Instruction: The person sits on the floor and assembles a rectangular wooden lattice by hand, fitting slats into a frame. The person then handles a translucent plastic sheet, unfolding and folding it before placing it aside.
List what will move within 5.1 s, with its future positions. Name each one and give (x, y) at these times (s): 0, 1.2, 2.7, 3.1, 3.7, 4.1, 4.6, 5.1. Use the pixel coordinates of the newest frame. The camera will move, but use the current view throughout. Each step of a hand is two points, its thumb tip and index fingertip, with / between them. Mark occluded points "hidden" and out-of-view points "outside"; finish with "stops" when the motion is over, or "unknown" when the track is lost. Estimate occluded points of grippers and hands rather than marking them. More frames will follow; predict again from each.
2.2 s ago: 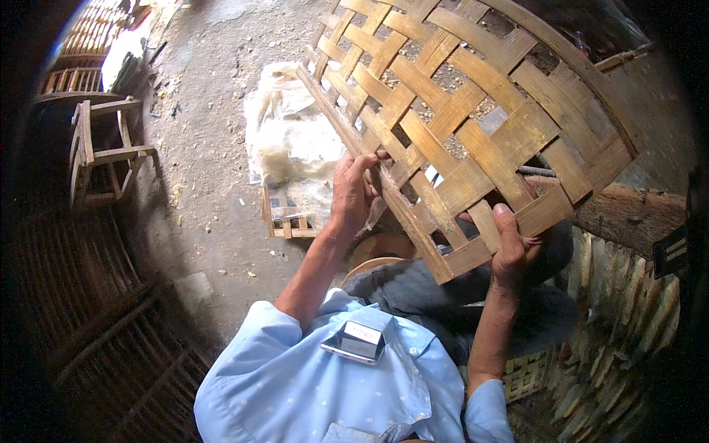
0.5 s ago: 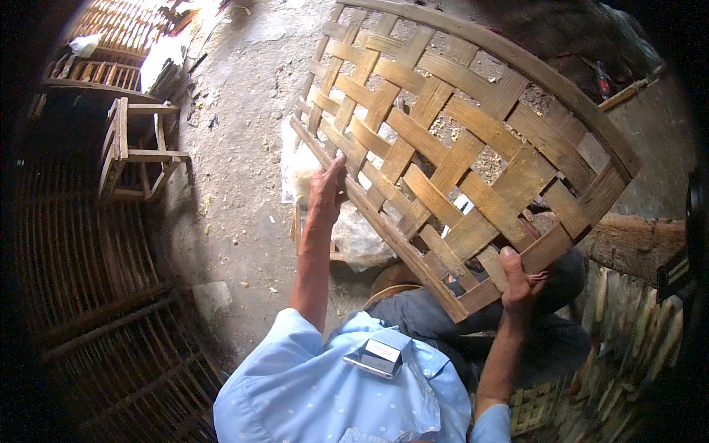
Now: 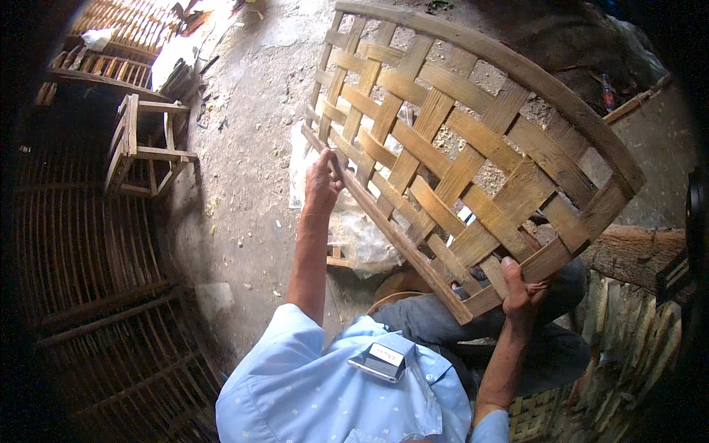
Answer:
woven bamboo lattice panel: (452, 144) (440, 154) (493, 160) (400, 170) (381, 154) (383, 165) (436, 107) (425, 79)
left hand: (329, 152)/(334, 153) (303, 162)/(311, 151) (405, 206)/(403, 200) (312, 149)/(332, 155) (306, 191)/(308, 207) (281, 178)/(291, 177) (426, 274)/(427, 207) (309, 175)/(322, 160)
right hand: (506, 262)/(523, 235) (518, 255)/(533, 231) (513, 253)/(520, 235) (430, 260)/(420, 234) (508, 237)/(528, 211) (512, 169)/(502, 166) (507, 155)/(499, 156) (622, 212)/(589, 171)

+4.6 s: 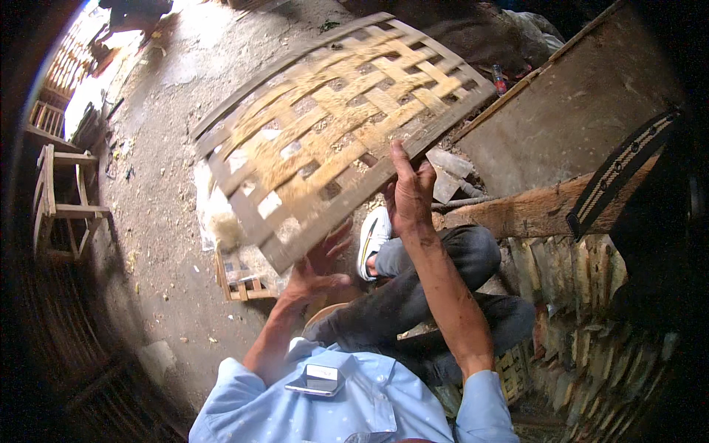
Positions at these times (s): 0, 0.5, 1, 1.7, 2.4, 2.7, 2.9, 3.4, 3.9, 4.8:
woven bamboo lattice panel: (327, 122) (315, 98) (303, 134) (329, 141) (329, 141) (329, 139) (331, 141) stops
left hand: (346, 274)/(332, 215) (219, 207)/(228, 190) (192, 215)/(201, 193) (238, 199)/(239, 201) (219, 204)/(231, 203) (226, 202)/(227, 199) (219, 204)/(221, 205) (207, 206)/(220, 198) (206, 204)/(208, 198) (225, 207)/(217, 197)
right hand: (397, 151)/(390, 154) (518, 169)/(479, 146) (441, 201)/(445, 190) (447, 228)/(448, 224) (443, 235)/(447, 226) (442, 231)/(452, 222) (444, 231)/(450, 223) (446, 234)/(458, 226) (447, 231)/(459, 221) (449, 228)/(462, 222)

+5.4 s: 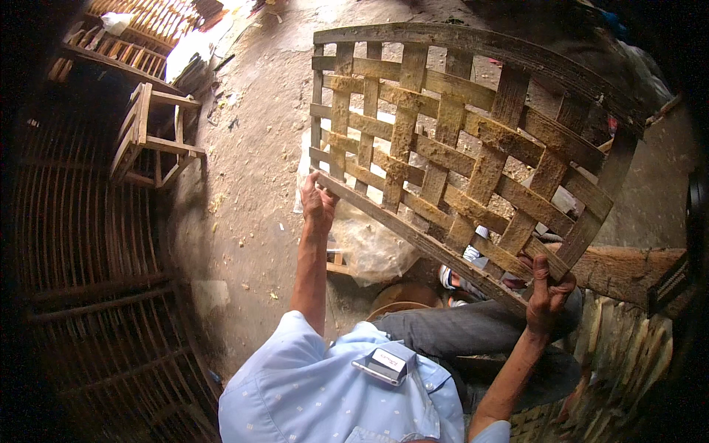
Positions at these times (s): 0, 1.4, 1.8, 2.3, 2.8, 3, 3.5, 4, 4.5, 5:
woven bamboo lattice panel: (454, 147) (456, 146) (464, 145) (456, 146) (460, 146) (461, 145) (466, 143) (468, 141) (463, 146) (460, 145)
left hand: (320, 173)/(323, 172) (341, 173)/(355, 177) (392, 202)/(385, 186) (384, 193)/(384, 186) (379, 185)/(382, 190) (377, 184)/(381, 184) (423, 209)/(419, 199) (439, 226)/(433, 210) (443, 231)/(438, 216) (444, 229)/(446, 218)
right hand: (543, 259)/(541, 257) (539, 263)/(541, 261) (535, 261)/(538, 252) (532, 259)/(528, 258) (536, 258)/(531, 255) (534, 259)/(530, 253) (530, 259)/(522, 256) (529, 258)/(521, 260) (521, 258)/(513, 260) (520, 258)/(512, 259)

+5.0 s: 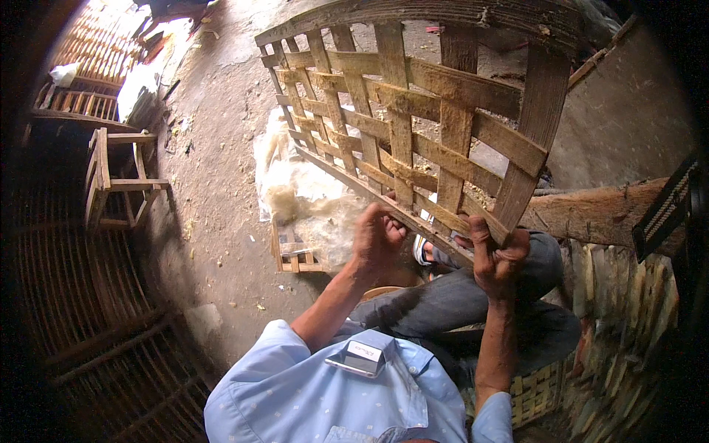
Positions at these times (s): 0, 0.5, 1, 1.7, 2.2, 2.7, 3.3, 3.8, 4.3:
woven bamboo lattice panel: (390, 120) (389, 121) (392, 122) (393, 124) (380, 128) (392, 123) (398, 119) (396, 117) (404, 107)
left hand: (395, 207)/(397, 196) (389, 203)/(398, 201) (423, 220)/(416, 215) (393, 209)/(416, 204) (383, 204)/(407, 199) (400, 211)/(416, 211) (423, 227)/(430, 222) (452, 237)/(456, 236) (377, 181)/(409, 180)
right hand: (474, 221)/(469, 223) (472, 221)/(465, 224) (472, 220)/(467, 222) (473, 219)/(466, 222) (467, 219)/(461, 226) (473, 218)/(464, 220) (480, 218)/(469, 218) (470, 220)/(462, 220) (489, 206)/(472, 204)

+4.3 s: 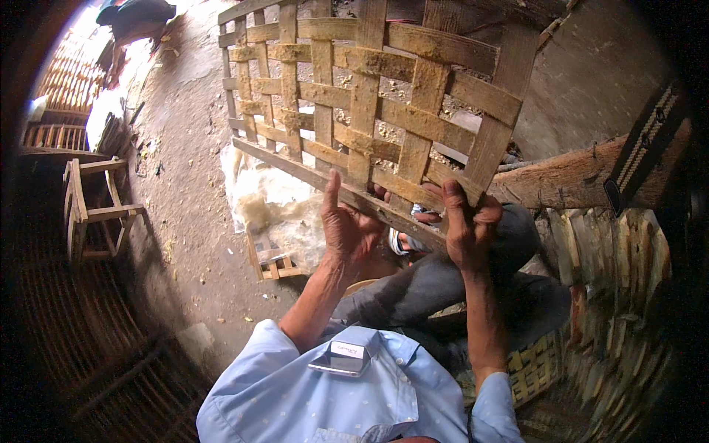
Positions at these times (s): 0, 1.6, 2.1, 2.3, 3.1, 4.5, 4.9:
woven bamboo lattice panel: (352, 100) (234, 129) (266, 124) (265, 124) (294, 112) (353, 105) (351, 102)
left hand: (335, 176)/(369, 171) (264, 190)/(269, 177) (281, 186)/(287, 174) (281, 185)/(286, 175) (282, 185)/(297, 181) (397, 211)/(388, 199) (380, 207)/(382, 205)
right hand: (449, 184)/(433, 185) (360, 200)/(362, 193) (392, 180)/(412, 144) (404, 193)/(395, 169) (406, 126)/(403, 116) (417, 166)/(408, 158) (438, 155)/(428, 148)

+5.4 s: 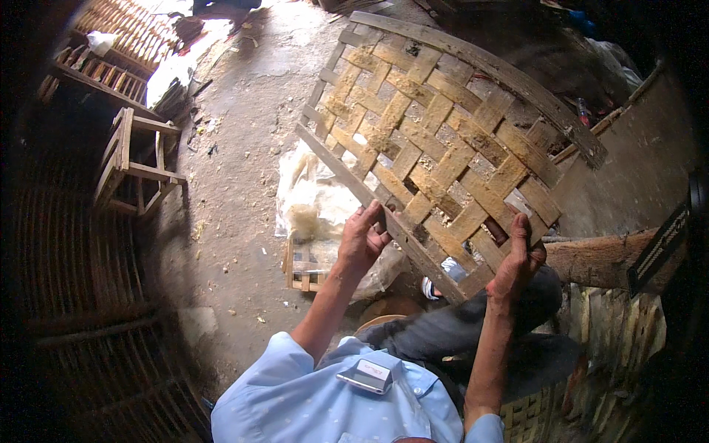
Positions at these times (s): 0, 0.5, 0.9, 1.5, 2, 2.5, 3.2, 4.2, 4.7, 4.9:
woven bamboo lattice panel: (432, 150) (428, 146) (415, 156) (425, 153) (441, 148) (440, 156) (406, 139) (441, 169) (441, 165) (438, 163)
left hand: (376, 206)/(382, 202) (341, 187)/(343, 184) (345, 185)/(345, 188) (329, 182)/(332, 196) (327, 172)/(301, 153) (347, 109)/(335, 106) (295, 163)/(326, 172) (358, 195)/(361, 198) (339, 175)/(342, 187) (326, 172)/(336, 185)
right hand: (521, 215)/(514, 213) (517, 220)/(511, 221) (505, 223)/(494, 224) (513, 219)/(506, 216) (508, 220)/(500, 218) (518, 226)/(537, 174) (507, 234)/(504, 221) (511, 244)/(511, 235) (507, 247)/(506, 238) (509, 248)/(505, 239)

